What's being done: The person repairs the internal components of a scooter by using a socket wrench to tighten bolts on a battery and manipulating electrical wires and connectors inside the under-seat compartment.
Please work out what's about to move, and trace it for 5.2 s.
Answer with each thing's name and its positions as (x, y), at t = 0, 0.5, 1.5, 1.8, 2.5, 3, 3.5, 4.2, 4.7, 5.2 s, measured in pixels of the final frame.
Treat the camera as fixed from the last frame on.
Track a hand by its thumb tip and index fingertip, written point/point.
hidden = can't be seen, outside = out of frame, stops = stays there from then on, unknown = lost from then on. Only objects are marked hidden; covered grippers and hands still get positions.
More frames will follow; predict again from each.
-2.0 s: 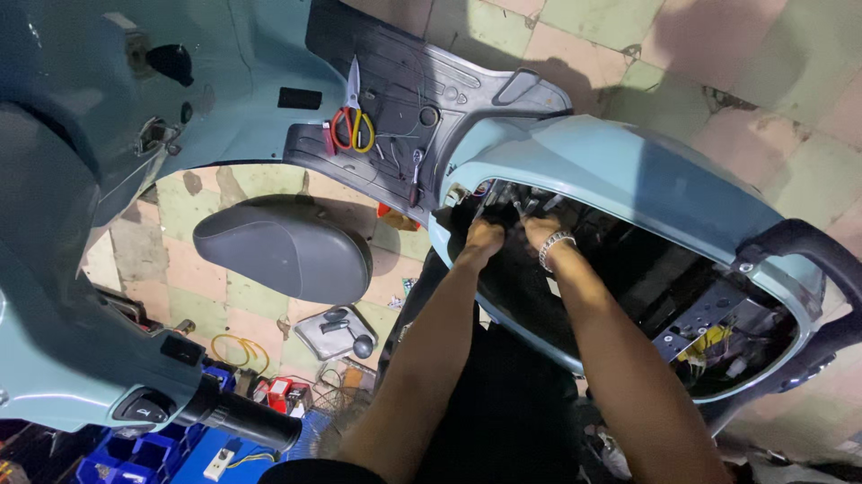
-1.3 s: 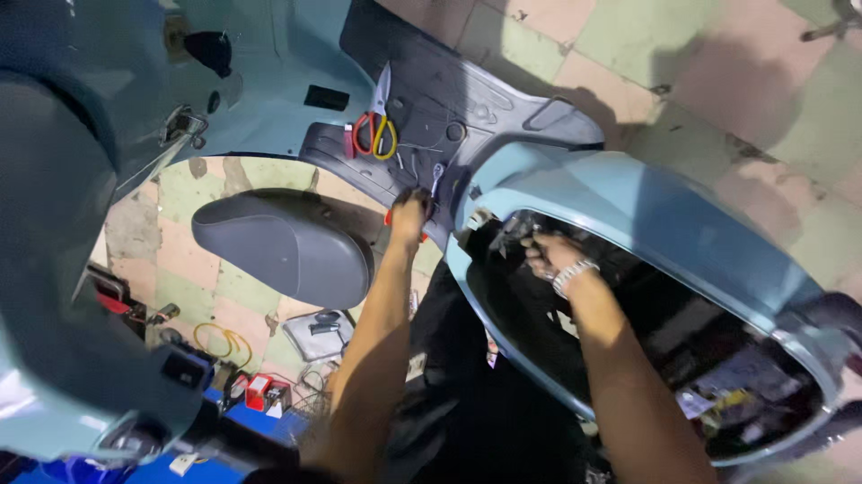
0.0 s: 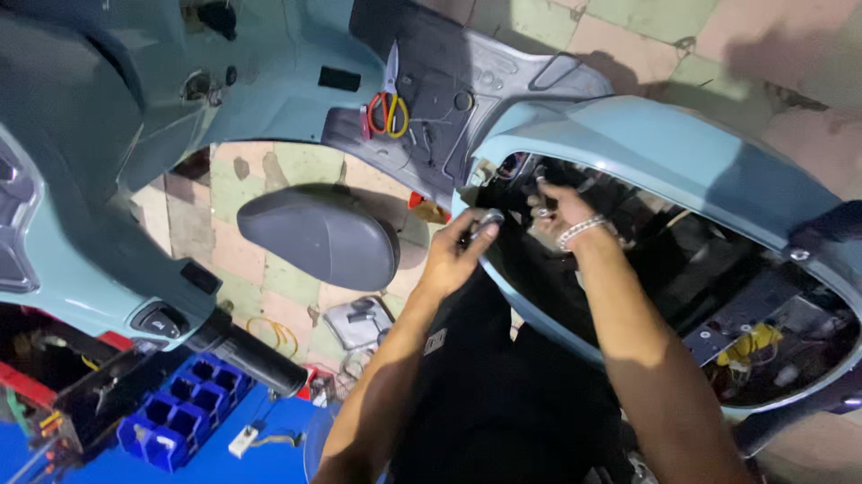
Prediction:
ratchet wrench with dark red handle: (477, 227) (524, 230) (535, 228) (536, 217) (532, 202) (522, 186) (537, 203) (542, 193) (518, 252) (545, 242)
three-way metal socket wrench: (543, 200) (536, 199) (525, 198) (522, 202) (517, 208) (512, 210) (521, 203) (521, 197) (517, 201) (528, 207)
left hand: (490, 229)/(487, 214) (525, 229)/(527, 212) (530, 234)/(520, 207) (536, 222)/(529, 203) (533, 223)/(541, 202) (523, 226)/(540, 209) (523, 232)/(538, 210) (523, 211)/(551, 185) (524, 243)/(510, 228) (548, 235)/(528, 217)
right hand: (540, 180)/(539, 194) (538, 182)/(530, 188) (527, 179)/(527, 181) (524, 181)/(524, 186) (525, 190)/(519, 189) (522, 197)/(508, 194) (520, 180)/(515, 183) (519, 179)/(518, 182) (516, 194)/(509, 189) (527, 188)/(520, 193)

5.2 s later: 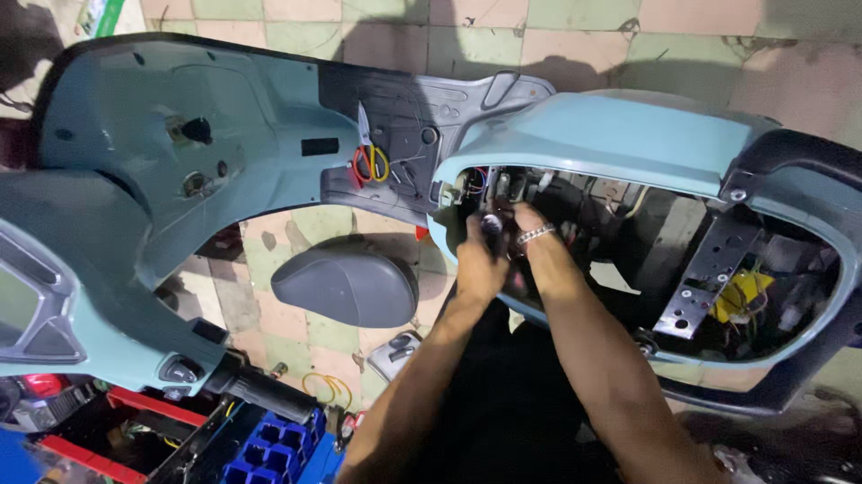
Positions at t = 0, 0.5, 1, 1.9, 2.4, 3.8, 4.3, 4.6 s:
ratchet wrench with dark red handle: (500, 246) (446, 243) (408, 194) (394, 197) stops
three-way metal socket wrench: (504, 215) (509, 223) (541, 224) (528, 226) (522, 227) (518, 234) (511, 225) (510, 224)
left hand: (506, 239)/(486, 227) (449, 246)/(447, 237) (403, 200)/(402, 195) (507, 200)/(513, 212) (514, 204)/(515, 214) (513, 202)/(521, 203) (504, 201)/(511, 206) (508, 203)/(512, 210)
right hand: (499, 198)/(493, 204) (512, 207)/(508, 208) (534, 211)/(516, 204) (514, 212)/(515, 217) (506, 209)/(514, 219) (508, 212)/(508, 216) (505, 210)/(500, 215) (498, 207)/(503, 223)

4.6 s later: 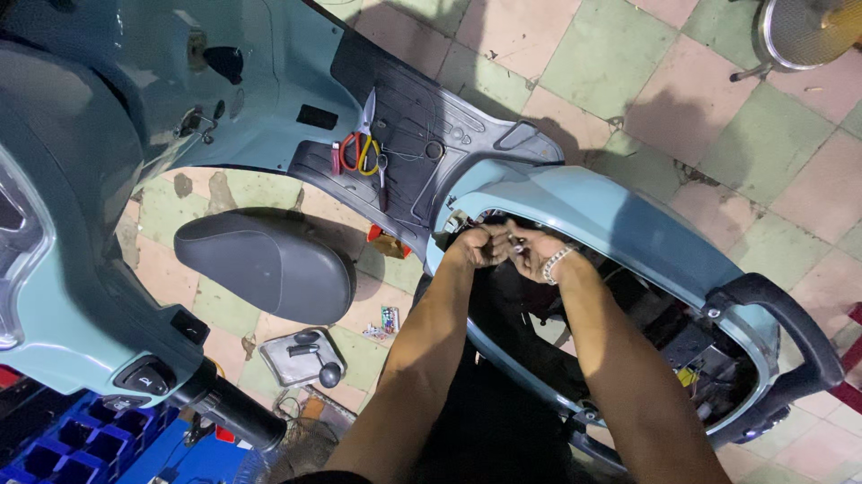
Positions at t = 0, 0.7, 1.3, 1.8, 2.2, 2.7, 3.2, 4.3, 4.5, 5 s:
three-way metal socket wrench: (516, 246) (521, 246) (521, 243) (518, 251) (533, 302) (521, 280) (515, 232) (517, 237) (508, 257) (511, 271)
left hand: (505, 226)/(508, 233) (517, 220)/(510, 232) (496, 224)/(507, 230) (500, 229)/(506, 220) (503, 234)/(509, 215) (422, 228)/(418, 222) (428, 193)/(426, 187) (456, 227)/(454, 221) (457, 228)/(455, 221) (464, 230)/(462, 222)
right hand: (509, 227)/(508, 243) (514, 226)/(516, 235) (513, 226)/(514, 238) (511, 253)/(509, 263) (524, 295)/(518, 299) (511, 277)/(506, 285) (507, 232)/(520, 221) (508, 230)/(513, 234) (513, 231)/(514, 240) (527, 237)/(527, 247)

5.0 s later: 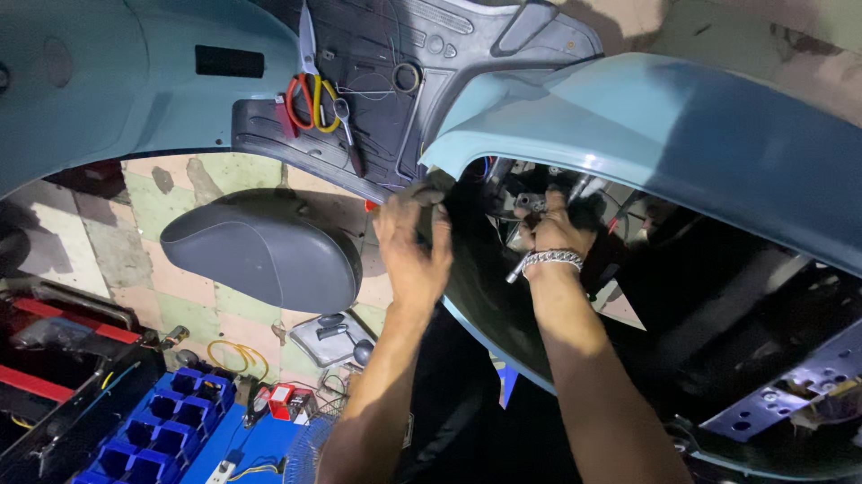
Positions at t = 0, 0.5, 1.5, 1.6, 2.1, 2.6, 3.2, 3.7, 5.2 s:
three-way metal socket wrench: (535, 245) (536, 219) (554, 219) (558, 216) (558, 229) (553, 225) (601, 230) (648, 275) (357, 180)
left hand: (438, 210)/(433, 197) (468, 232)/(459, 212) (464, 230)/(458, 211) (466, 227)/(459, 210) (508, 264)/(485, 238) (528, 206)/(525, 198) (524, 248)/(501, 234) (542, 302)/(513, 241) (374, 194)/(385, 190)
right hand: (554, 190)/(555, 205) (537, 148)/(567, 157) (553, 136)/(549, 147) (559, 133)/(546, 145) (564, 171)/(556, 176) (548, 168)/(540, 178) (586, 164)/(577, 186) (626, 227)/(627, 266) (377, 222)/(381, 194)

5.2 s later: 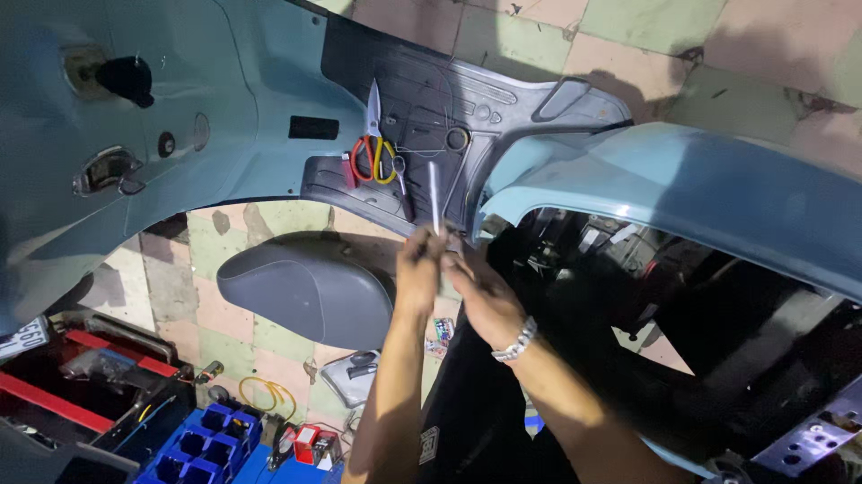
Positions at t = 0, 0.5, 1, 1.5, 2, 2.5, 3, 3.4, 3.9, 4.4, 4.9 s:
three-way metal socket wrench: (438, 226) (425, 160) (541, 287) hidden hidden hidden hidden hidden hidden hidden hidden
wire bundle with yellow sleeve and connectors: outside outside outside (778, 413) (780, 445) (765, 426) (766, 425) (783, 449) (772, 439) (769, 433) (770, 431)
left hand: (441, 238)/(449, 234) (416, 171)/(410, 163) (605, 377)/(608, 368) (748, 430)/(752, 418) (800, 377)/(790, 353) (816, 353)/(769, 335) (789, 419)/(783, 394) (776, 429)/(761, 398) (724, 411)/(720, 379) (782, 406)/(772, 377) (813, 402)/(787, 385)
right hand: (450, 261)/(449, 238) (470, 314)/(470, 295) outside (770, 417)/(777, 411) (837, 473)/(822, 464) (792, 461)/(774, 438) (761, 411)/(766, 395) (846, 442)/(848, 418) outside (813, 428)/(788, 412) (806, 443)/(782, 425)

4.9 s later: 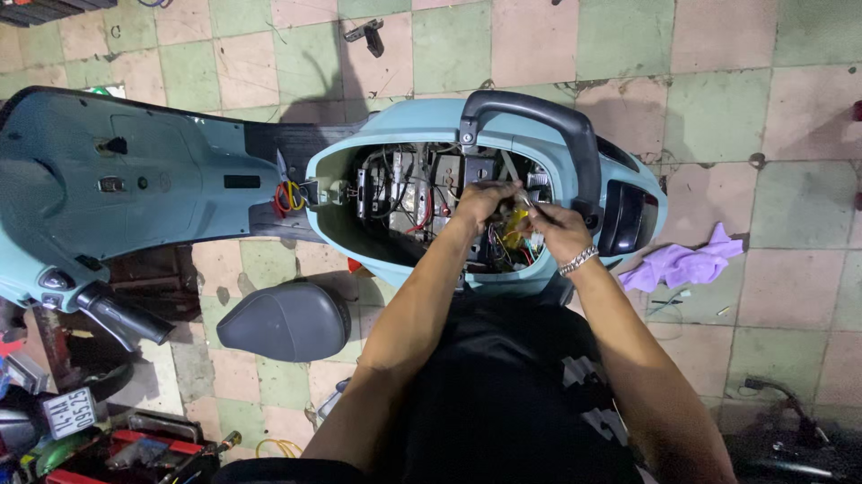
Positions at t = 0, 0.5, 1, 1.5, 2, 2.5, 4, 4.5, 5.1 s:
left hand: (520, 182)/(520, 188) (523, 198)/(505, 188) (515, 210)/(514, 201) (517, 225)/(511, 209) (500, 220)/(505, 209) (505, 224)/(502, 204) (498, 212)/(501, 211) (508, 211)/(508, 212) (511, 213)/(514, 213)
right hand: (530, 212)/(523, 212) (531, 215)/(531, 214) (528, 219)/(527, 219) (529, 217)/(524, 206) (519, 220)/(516, 212) (513, 227)/(519, 220) (509, 252)/(517, 233) (509, 252)/(518, 237) (519, 248)/(522, 239)

